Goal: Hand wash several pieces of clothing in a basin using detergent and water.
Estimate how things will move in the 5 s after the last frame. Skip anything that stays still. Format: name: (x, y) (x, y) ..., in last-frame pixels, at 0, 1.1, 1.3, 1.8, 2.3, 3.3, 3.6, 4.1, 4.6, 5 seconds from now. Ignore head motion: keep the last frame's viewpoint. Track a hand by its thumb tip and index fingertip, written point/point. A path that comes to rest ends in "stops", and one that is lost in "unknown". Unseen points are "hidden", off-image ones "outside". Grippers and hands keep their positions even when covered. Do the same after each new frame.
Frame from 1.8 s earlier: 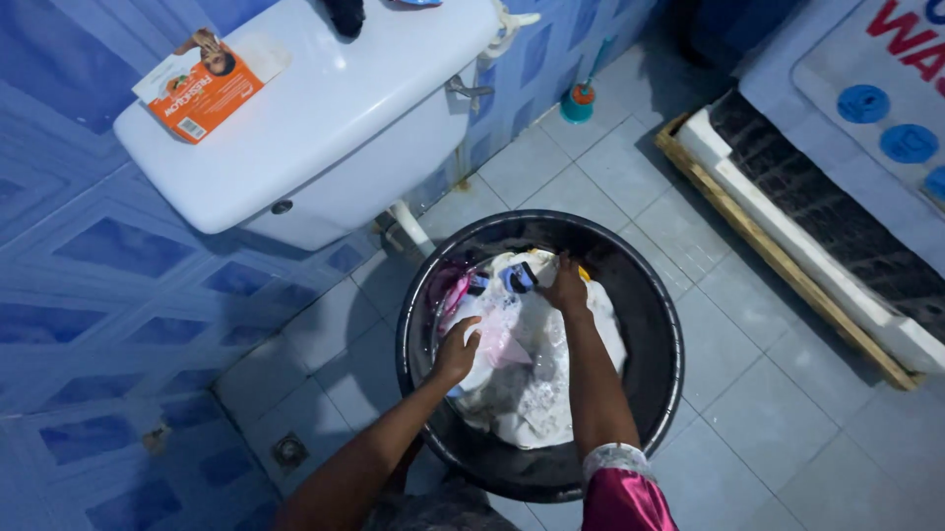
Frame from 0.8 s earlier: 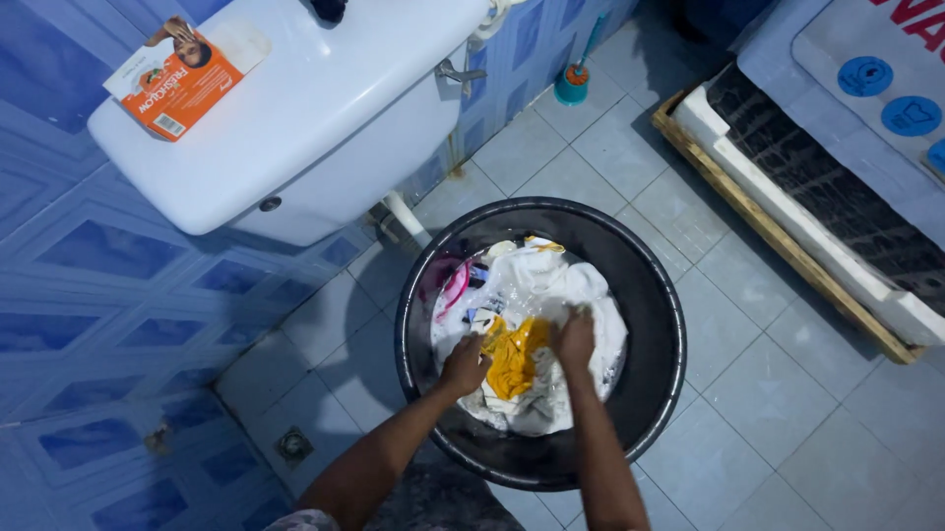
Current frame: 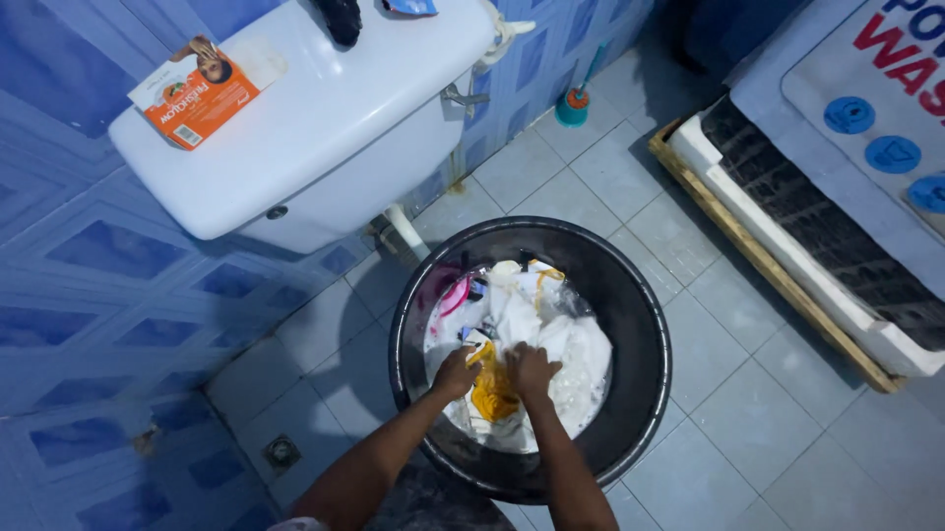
white bib with yellow trim: (546, 282) (517, 340) (523, 332) (551, 328) (539, 302) (520, 322) (529, 348) (547, 332) (543, 327) (549, 305)
large white garment: (549, 351) (477, 392) (478, 383) (492, 381) (536, 390) stops
left hand: (482, 363)/(473, 347) (464, 387)/(472, 378) (463, 394)/(470, 385) (489, 371)/(478, 351) (527, 324)/(522, 327) (531, 327)/(539, 333) (529, 324)/(531, 328) (520, 301)/(521, 308) (522, 330)/(515, 316) (523, 312)/(521, 292)
right hand: (508, 354)/(516, 351) (496, 379)/(512, 369) (508, 365)/(518, 355) (573, 325)/(569, 319) (530, 330)/(543, 317) (503, 317)/(502, 331) (553, 306)/(556, 312) (568, 335)/(568, 337) (555, 332)/(569, 319) (550, 322)/(552, 314)

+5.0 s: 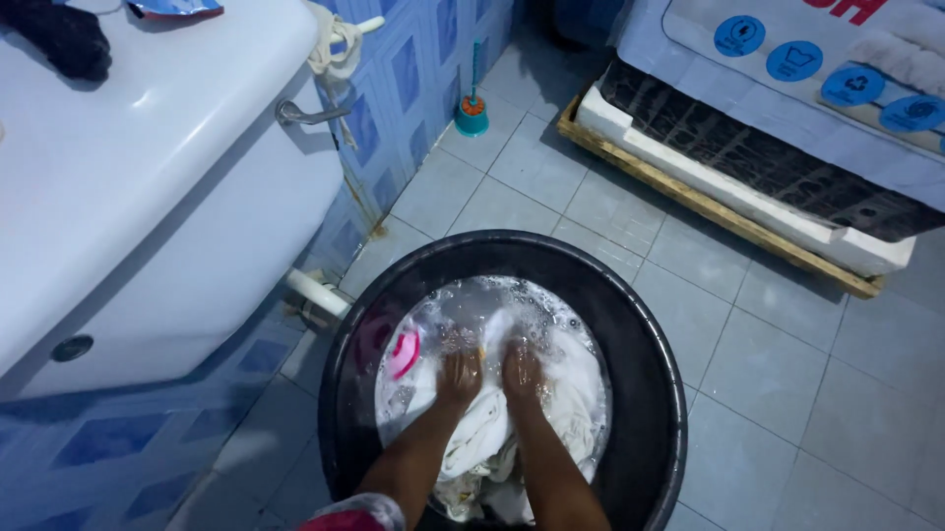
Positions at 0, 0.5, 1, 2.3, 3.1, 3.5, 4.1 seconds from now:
white bib with yellow trim: (495, 339) (466, 362) (483, 349) (504, 380) (472, 363) (489, 348) (499, 337)
left hand: (473, 350)/(465, 329) (468, 358)/(472, 337) (489, 358)/(494, 372) (461, 338)/(479, 341) (484, 357)/(494, 367) (462, 332)/(455, 325) (493, 390)/(491, 385)
right hand: (511, 346)/(512, 336) (490, 362)/(486, 355) (473, 362)/(478, 378) (534, 363)/(533, 347) (480, 360)/(480, 361) (515, 347)/(513, 337) (525, 342)/(528, 340)

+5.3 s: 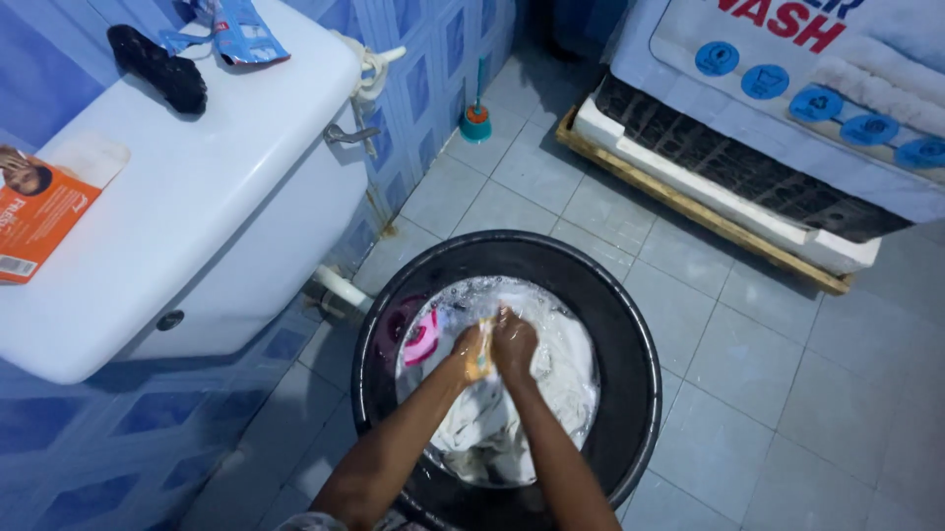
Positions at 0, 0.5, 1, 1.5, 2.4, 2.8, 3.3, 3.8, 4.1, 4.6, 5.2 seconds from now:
white bib with yellow trim: (486, 335) (510, 313) (511, 323) (489, 352) (491, 379) (484, 353) (489, 353) (492, 355) (495, 358) (497, 358) (504, 345)
left hand: (482, 316)/(496, 314) (488, 314)/(488, 305) (513, 331)/(513, 320) (488, 307)/(510, 321) (501, 361)/(514, 360) (511, 346)/(500, 356) (501, 353)/(494, 352) (496, 361)/(489, 354) (497, 361)/(490, 363) (486, 361)/(486, 361) (512, 358)/(497, 320)
right hand: (497, 309)/(495, 321) (526, 323)/(534, 305) (519, 321)/(520, 308) (500, 364)/(494, 344) (549, 346)/(475, 312) (466, 349)/(446, 329) (509, 282)/(502, 317) (526, 293)/(514, 316) (528, 303)/(521, 321) (534, 311)/(526, 322) (537, 302)/(530, 310)

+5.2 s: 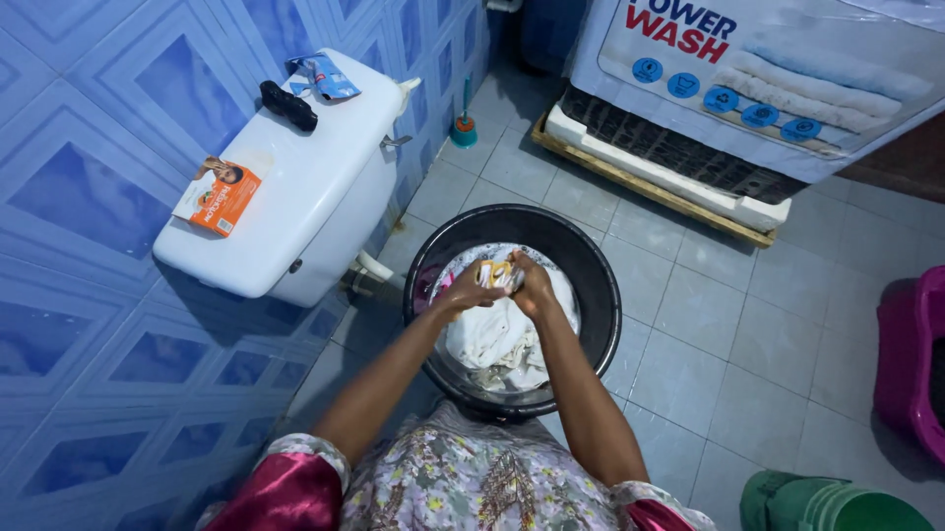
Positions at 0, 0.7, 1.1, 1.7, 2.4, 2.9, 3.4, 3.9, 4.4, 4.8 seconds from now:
white bib with yellow trim: (498, 274) (499, 267) (496, 275) (543, 309) (690, 491) outside outside outside hidden hidden
left hand: (503, 291)/(491, 266) (458, 237)/(478, 234) (457, 231)/(477, 223) (505, 269)/(528, 247) (619, 433)/(676, 424) outside outside outside (721, 520)/outside (566, 336)/(587, 356)
right hand: (520, 250)/(515, 256) (527, 301)/(527, 289) (518, 329)/(511, 308) (563, 358)/(579, 317) outside/(722, 510) outside outside outside outside (678, 457)/(681, 452)

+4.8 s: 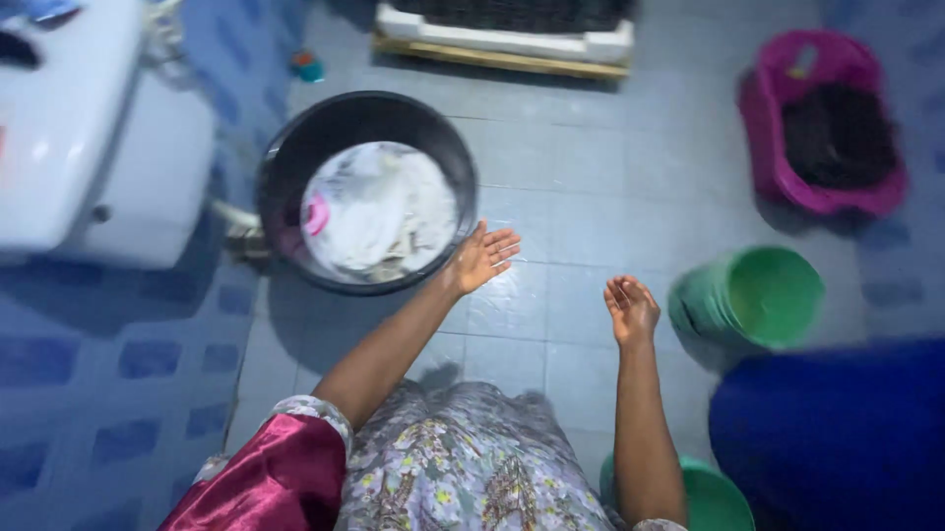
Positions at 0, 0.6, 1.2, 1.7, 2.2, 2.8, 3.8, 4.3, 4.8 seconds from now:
pink patterned bib: (314, 215) (314, 215) (327, 213) (331, 228) (377, 182) (357, 208) (364, 211) (384, 212) (392, 199)
left hand: (483, 220)/(514, 232) (301, 224)/(333, 220) (299, 223)/(328, 223) (353, 224)/(354, 212) (397, 224)/(394, 213) (360, 195)/(374, 190) (395, 216)/(401, 218) (379, 201)/(401, 204) (401, 225)/(390, 212)
right hand: (629, 285)/(630, 280) (411, 214)/(409, 212) (345, 241)/(338, 234) (367, 233)/(366, 235) (423, 171)/(415, 170) (427, 200)/(411, 207) (365, 181)/(375, 200) (422, 189)/(415, 200) (419, 195)/(434, 186)

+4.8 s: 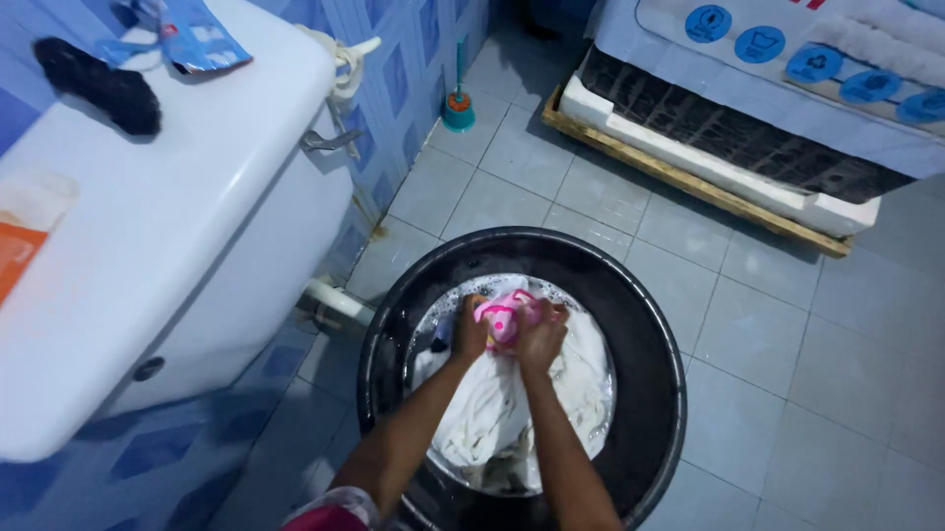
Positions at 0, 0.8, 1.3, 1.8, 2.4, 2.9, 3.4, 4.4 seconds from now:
pink patterned bib: (505, 319) (469, 326) (476, 331) (501, 331) (479, 320) (472, 345) (498, 338) (485, 358)
left hand: (489, 317)/(483, 299) (474, 316)/(480, 322) (484, 326)/(492, 335) (461, 299)/(476, 306) (473, 324)/(456, 318) (468, 338)/(482, 342) (472, 333)/(468, 324) (485, 344)/(486, 308)
right hand: (525, 308)/(543, 301) (475, 327)/(470, 323) (461, 328)/(469, 340) (560, 317)/(555, 316) (492, 320)/(502, 314) (447, 351)/(451, 347) (548, 327)/(537, 318) (497, 364)/(493, 340)

